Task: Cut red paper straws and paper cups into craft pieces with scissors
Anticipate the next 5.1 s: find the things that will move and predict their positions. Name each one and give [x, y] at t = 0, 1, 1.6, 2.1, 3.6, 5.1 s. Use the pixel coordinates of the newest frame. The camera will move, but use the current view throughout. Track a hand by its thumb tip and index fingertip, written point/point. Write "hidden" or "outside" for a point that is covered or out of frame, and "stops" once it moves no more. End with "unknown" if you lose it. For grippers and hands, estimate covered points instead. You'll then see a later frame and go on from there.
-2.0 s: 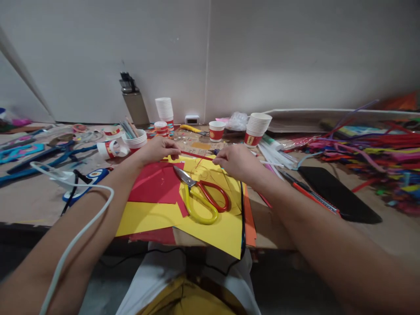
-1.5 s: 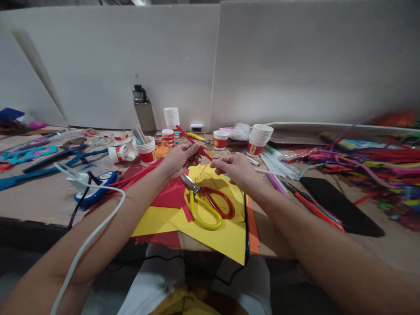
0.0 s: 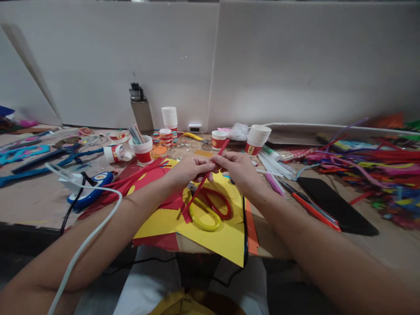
red paper straw: [204, 179] [201, 186] [205, 181] [220, 165] [199, 143] [196, 159]
left hand: [218, 165]/[215, 174] [219, 167]/[221, 175] [219, 171]/[219, 178] [217, 176]/[217, 182] [168, 129]/[166, 137] [173, 128]/[170, 133]
right hand: [213, 156]/[211, 164] [219, 151]/[213, 158] [219, 151]/[216, 158] [238, 136]/[236, 142] [230, 150]/[230, 154] [209, 177]/[210, 191]

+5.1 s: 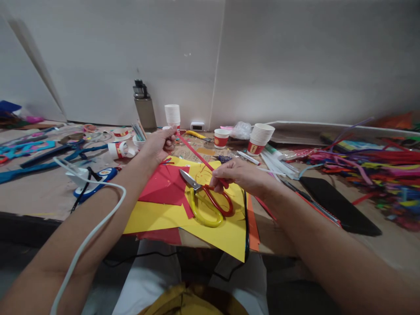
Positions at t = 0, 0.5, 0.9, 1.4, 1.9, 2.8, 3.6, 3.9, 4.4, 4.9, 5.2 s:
red paper straw: [199, 157] [208, 146] [196, 148] [201, 150] [194, 142] [199, 145] [200, 137] [202, 139] [201, 143] [194, 156] [194, 156]
left hand: [176, 125]/[174, 131] [215, 148]/[216, 157] [195, 134]/[198, 141] [163, 119]/[174, 124] [210, 147]/[206, 153] [209, 152]/[209, 156] [216, 157]/[212, 154] [216, 158]/[209, 150] [210, 152]/[204, 148] [181, 130]/[176, 126] [184, 130]/[180, 130]
right hand: [212, 173]/[213, 187] [212, 163]/[209, 176] [207, 171]/[204, 183] [208, 170]/[206, 182] [208, 168]/[206, 180] [208, 171]/[209, 174] [213, 169]/[210, 169] [211, 169]/[213, 169] [209, 172]/[212, 169] [203, 182]/[209, 179] [203, 181]/[208, 179]

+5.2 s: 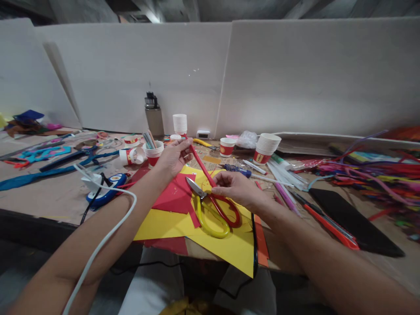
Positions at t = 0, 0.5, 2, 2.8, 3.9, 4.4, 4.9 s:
red paper straw: [201, 165] [200, 163] [182, 135] [182, 132] [189, 141] stops
scissors with yellow and red handles: [209, 200] [209, 200] [208, 200] [225, 171] [227, 180] stops
left hand: [192, 140]/[188, 140] [189, 139]/[185, 138] [188, 139]/[185, 139] [186, 134]/[183, 135] [193, 142]/[189, 143] stops
right hand: [210, 191]/[215, 189] [210, 191]/[214, 190] [209, 215]/[206, 206] [216, 175]/[216, 174] [214, 182]/[220, 190] stops

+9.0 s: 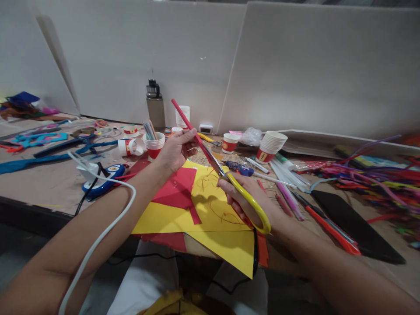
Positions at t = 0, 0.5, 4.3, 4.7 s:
red paper straw: [194, 132] [196, 134] [200, 140] [200, 140]

